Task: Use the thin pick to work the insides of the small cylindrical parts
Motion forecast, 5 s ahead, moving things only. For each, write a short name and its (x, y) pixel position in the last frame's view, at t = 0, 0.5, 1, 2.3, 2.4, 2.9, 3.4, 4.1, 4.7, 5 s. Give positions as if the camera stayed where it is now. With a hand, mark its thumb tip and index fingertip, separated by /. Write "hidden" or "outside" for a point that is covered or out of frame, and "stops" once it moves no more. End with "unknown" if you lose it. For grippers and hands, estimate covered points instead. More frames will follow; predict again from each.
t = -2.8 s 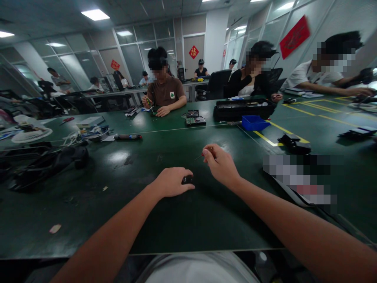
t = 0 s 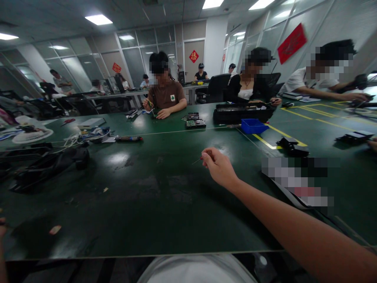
small black cylindrical part: hidden (82, 171) (166, 156) (181, 165) stops
right hand: (204, 154)/(202, 156) (204, 154)/(202, 156) (202, 156)/(200, 154) (202, 156)/(200, 159) (204, 153)/(201, 160) (203, 156)/(202, 154) (209, 147)/(207, 152) (202, 154)/(200, 156) (204, 153)/(202, 155) (205, 153)/(203, 156)

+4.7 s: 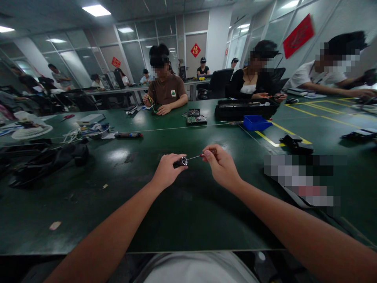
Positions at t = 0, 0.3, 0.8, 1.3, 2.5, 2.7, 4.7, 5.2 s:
small black cylindrical part: (181, 162) (181, 163) (180, 161) (177, 161) (175, 162) (157, 155) hidden hidden
left hand: (186, 166)/(187, 156) (186, 167)/(187, 157) (185, 165)/(185, 153) (183, 162)/(183, 159) (180, 161)/(183, 162) (161, 146)/(163, 149) unknown

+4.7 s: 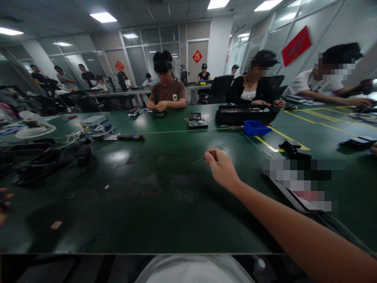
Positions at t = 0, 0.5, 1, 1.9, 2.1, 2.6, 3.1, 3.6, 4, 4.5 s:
small black cylindrical part: hidden (75, 167) (165, 152) (184, 163) stops
right hand: (206, 154)/(205, 156) (207, 154)/(205, 156) (205, 155)/(204, 155) (207, 155)/(205, 154) (205, 155)/(204, 156) (205, 154)/(202, 159) (206, 155)/(204, 153) (213, 147)/(210, 152) (210, 150)/(207, 153) (208, 152)/(206, 157)

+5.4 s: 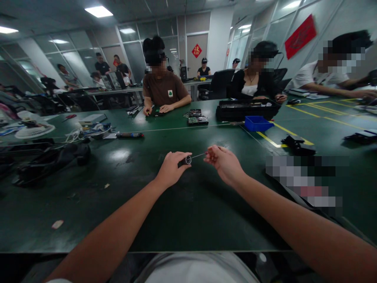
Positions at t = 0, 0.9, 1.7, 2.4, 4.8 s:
small black cylindrical part: (186, 160) (184, 163) (185, 161) (189, 169) hidden
left hand: (188, 164)/(191, 153) (188, 168)/(191, 157) (194, 164)/(192, 158) (195, 174)/(197, 171) unknown

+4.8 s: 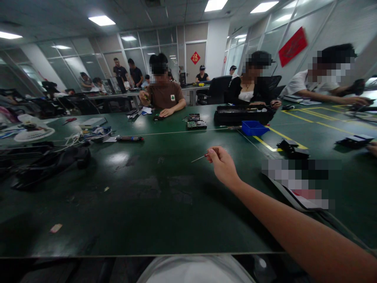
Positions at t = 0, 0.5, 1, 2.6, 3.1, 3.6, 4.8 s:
small black cylindrical part: hidden hidden (66, 175) (196, 171) (197, 171) (191, 166) (184, 164)

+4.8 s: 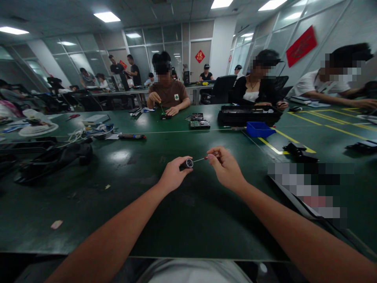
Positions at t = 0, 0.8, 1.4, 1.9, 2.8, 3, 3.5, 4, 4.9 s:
left hand: (191, 170)/(193, 159) (192, 170)/(195, 159) (191, 170)/(194, 160) (191, 170)/(193, 159) (189, 168)/(192, 158) (188, 167)/(190, 158) (189, 167)/(191, 157) (190, 169)/(191, 158) (186, 162)/(187, 153)
right hand: (209, 155)/(207, 155) (212, 149)/(211, 153) (212, 149)/(210, 154) (213, 151)/(211, 155) (211, 151)/(209, 154) (211, 152)/(208, 154) (211, 152)/(208, 155) (214, 151)/(211, 154) (215, 150)/(212, 152)

